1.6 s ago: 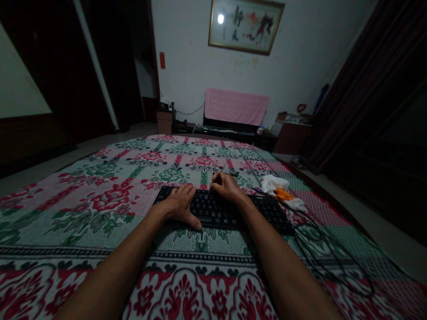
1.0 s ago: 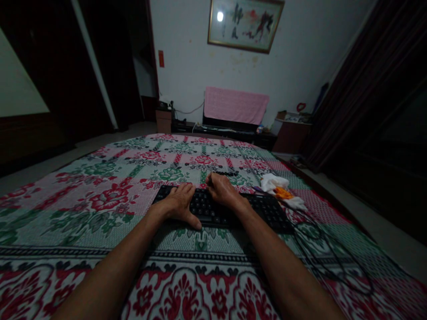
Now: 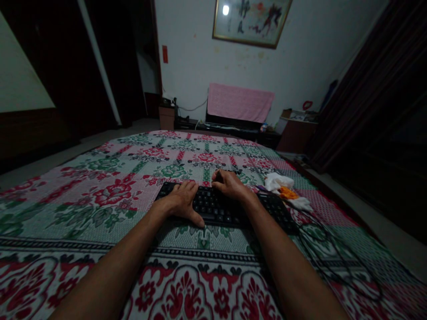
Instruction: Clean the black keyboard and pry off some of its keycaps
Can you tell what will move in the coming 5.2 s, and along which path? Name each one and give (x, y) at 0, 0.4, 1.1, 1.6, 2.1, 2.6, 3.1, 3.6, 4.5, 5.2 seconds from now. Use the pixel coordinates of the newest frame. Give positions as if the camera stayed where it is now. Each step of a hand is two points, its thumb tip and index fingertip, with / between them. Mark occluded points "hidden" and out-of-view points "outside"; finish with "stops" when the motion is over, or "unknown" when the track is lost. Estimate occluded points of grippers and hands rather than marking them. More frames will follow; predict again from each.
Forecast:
small thin prying tool: (216, 177) (216, 179) (219, 178) (214, 178) (216, 177) (217, 176) (218, 179) (224, 166) stops
black keycap: hidden hidden hidden hidden hidden hidden (213, 188) (216, 171) stops
right hand: (215, 184)/(213, 180) (214, 186)/(212, 183) (215, 184)/(215, 180) (214, 186)/(211, 182) (214, 184)/(213, 180) (213, 183)/(214, 179) (214, 186)/(214, 183) (218, 171)/(220, 168) stops

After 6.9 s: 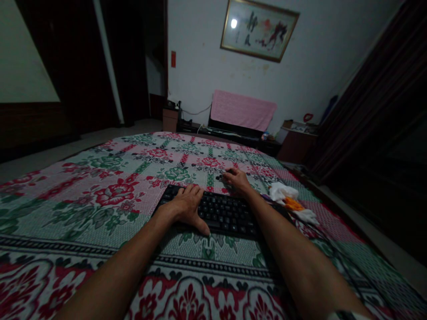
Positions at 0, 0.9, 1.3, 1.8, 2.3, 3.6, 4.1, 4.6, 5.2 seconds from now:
small thin prying tool: (228, 172) (229, 171) (230, 171) (229, 170) (228, 171) (231, 168) (245, 179) (231, 185) (211, 183)
left hand: (208, 235)/(205, 190) (207, 236)/(205, 191) (207, 234)/(205, 191) (208, 236)/(205, 191) (207, 235)/(205, 191) (206, 235)/(204, 190) (205, 232)/(204, 190) (215, 200)/(216, 187) (206, 192)/(209, 188)
right hand: (224, 174)/(226, 171) (225, 172)/(226, 171) (225, 172)/(226, 170) (225, 171)/(224, 169) (224, 172)/(223, 170) (231, 167)/(231, 166) (243, 176)/(241, 176) (227, 185)/(222, 184) (218, 194)/(213, 183)

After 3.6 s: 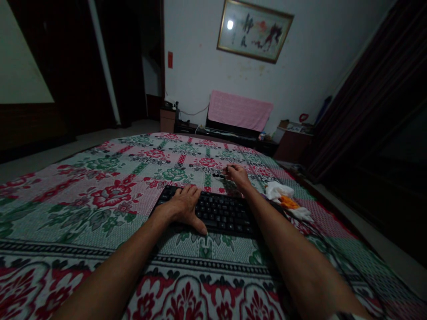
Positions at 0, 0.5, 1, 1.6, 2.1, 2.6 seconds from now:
black keyboard: (224, 214) (224, 214) (224, 214) (224, 214) (224, 214) (222, 223)
small thin prying tool: (228, 168) (242, 179) (228, 184) (208, 183) (196, 175) (198, 182)
left hand: (204, 234)/(202, 190) (203, 231)/(202, 190) (212, 200)/(214, 187) (203, 192)/(206, 188) (202, 189)/(202, 182) (203, 195)/(204, 188)
right hand: (228, 167)/(228, 166) (240, 176)/(238, 176) (224, 185)/(219, 183) (216, 194)/(211, 183) (221, 197)/(217, 198) (216, 199)/(212, 204)

